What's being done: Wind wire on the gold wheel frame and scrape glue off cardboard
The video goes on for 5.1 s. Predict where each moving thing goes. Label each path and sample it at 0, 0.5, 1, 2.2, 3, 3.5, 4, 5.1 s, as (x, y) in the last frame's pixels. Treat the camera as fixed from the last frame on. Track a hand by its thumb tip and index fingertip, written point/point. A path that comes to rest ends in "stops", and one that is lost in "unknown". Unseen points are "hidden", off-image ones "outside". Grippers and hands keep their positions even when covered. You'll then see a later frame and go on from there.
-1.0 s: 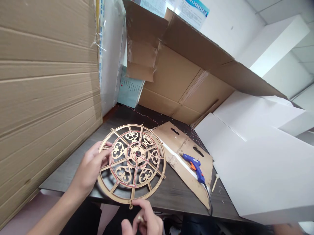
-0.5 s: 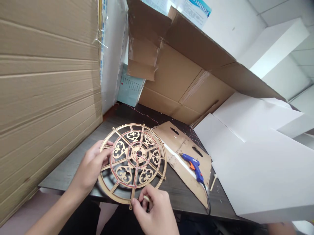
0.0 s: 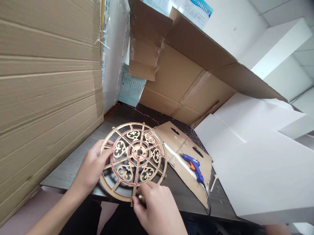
small wooden stick: (141, 198) (135, 200) (131, 207) (131, 207) (132, 209) (132, 206) (133, 204) (135, 208)
right hand: (141, 196)/(141, 199) (141, 199)/(138, 202) (137, 206)/(135, 207) (137, 202)/(136, 206) (138, 204)/(136, 208) (146, 199)/(142, 202) (140, 198)/(138, 203) (141, 197)/(139, 203)

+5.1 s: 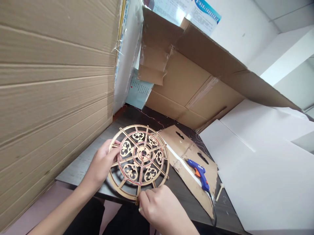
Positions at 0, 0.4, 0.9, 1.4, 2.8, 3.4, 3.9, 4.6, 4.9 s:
small wooden stick: (140, 210) (150, 200) (144, 201) (142, 201) (150, 194) (149, 198) (141, 204) (147, 198) (146, 198)
right hand: (146, 199)/(145, 205) (147, 196)/(144, 201) (145, 198)/(146, 202) (146, 196)/(146, 201) (149, 192)/(146, 195) (149, 195)/(144, 197) (148, 198)/(144, 204) (151, 198)/(148, 202) (148, 195)/(146, 200)

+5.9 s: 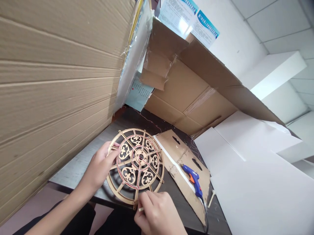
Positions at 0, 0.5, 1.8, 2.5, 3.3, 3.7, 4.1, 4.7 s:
small wooden stick: (141, 210) hidden (151, 210) (146, 215) (149, 214) (149, 215) hidden hidden
right hand: (146, 207)/(142, 209) (155, 202)/(158, 211) (143, 215)/(140, 211) (140, 217)/(138, 217) stops

